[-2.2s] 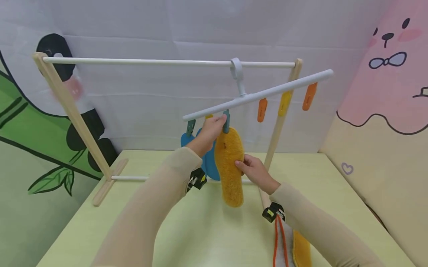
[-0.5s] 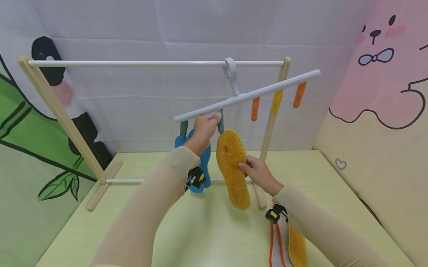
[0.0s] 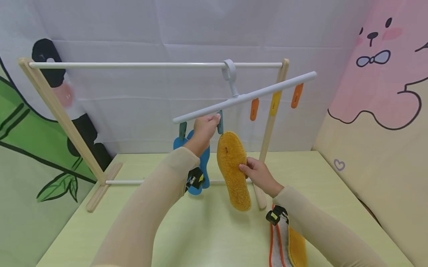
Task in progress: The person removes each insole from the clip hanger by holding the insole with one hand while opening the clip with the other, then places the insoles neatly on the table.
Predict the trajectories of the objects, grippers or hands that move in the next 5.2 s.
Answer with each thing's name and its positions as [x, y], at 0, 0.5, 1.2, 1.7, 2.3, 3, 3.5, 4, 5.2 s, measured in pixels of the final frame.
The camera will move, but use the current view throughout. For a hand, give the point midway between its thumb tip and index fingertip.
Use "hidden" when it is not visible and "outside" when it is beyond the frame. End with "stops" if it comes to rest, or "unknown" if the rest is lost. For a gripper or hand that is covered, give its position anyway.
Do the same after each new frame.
yellow fuzzy insole: [233, 171] [236, 172] [238, 172] [246, 171] [258, 177] [271, 181] [278, 192] [284, 193] [289, 202]
right hand: [233, 166] [235, 167] [236, 168] [245, 167] [257, 172] [271, 177] [278, 186] [284, 187] [288, 195]

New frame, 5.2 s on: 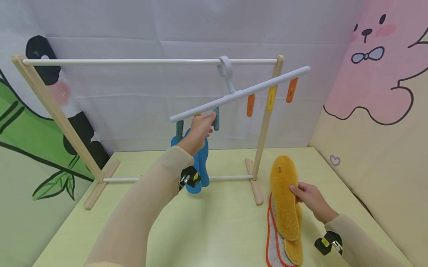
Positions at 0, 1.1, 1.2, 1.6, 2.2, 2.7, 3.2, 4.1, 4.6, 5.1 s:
yellow fuzzy insole: [285, 197] [299, 206] [300, 207] [303, 212] [308, 226] [307, 223] [306, 221] [305, 235] stops
left hand: [210, 116] [209, 116] [208, 116] [207, 116] [207, 117] [205, 118] [199, 120] [190, 120] stops
right hand: [284, 191] [299, 195] [299, 196] [301, 199] [304, 210] [303, 216] [306, 218] [297, 203] [267, 188] [255, 178]

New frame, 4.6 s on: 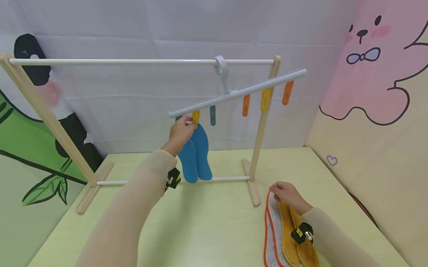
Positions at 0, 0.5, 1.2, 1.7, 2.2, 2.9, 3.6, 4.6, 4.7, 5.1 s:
blue insole: [202, 151] [202, 151] [202, 151] [202, 151] [202, 151] [217, 171] [218, 174] [209, 175] stops
pale blue clip hanger: [235, 94] [236, 95] [236, 95] [240, 94] [241, 94] [243, 93] [244, 93] [241, 95] stops
left hand: [188, 122] [188, 121] [191, 123] [195, 125] [196, 126] [199, 126] [200, 125] [197, 123] stops
right hand: [264, 189] [252, 180] [239, 175] [232, 171] [223, 163] [216, 160] [217, 160] [212, 160] [212, 161] [212, 164]

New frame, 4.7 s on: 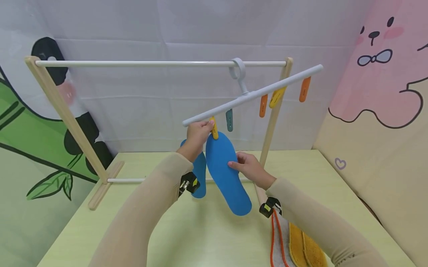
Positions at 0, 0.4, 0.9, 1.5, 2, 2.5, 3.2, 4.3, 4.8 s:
blue insole: [226, 173] [224, 174] [226, 175] [226, 176] [227, 177] [227, 177] [231, 180] [233, 179] [238, 179]
right hand: [222, 161] [222, 164] [223, 164] [224, 165] [224, 165] [225, 165] [227, 168] [230, 168] [234, 166]

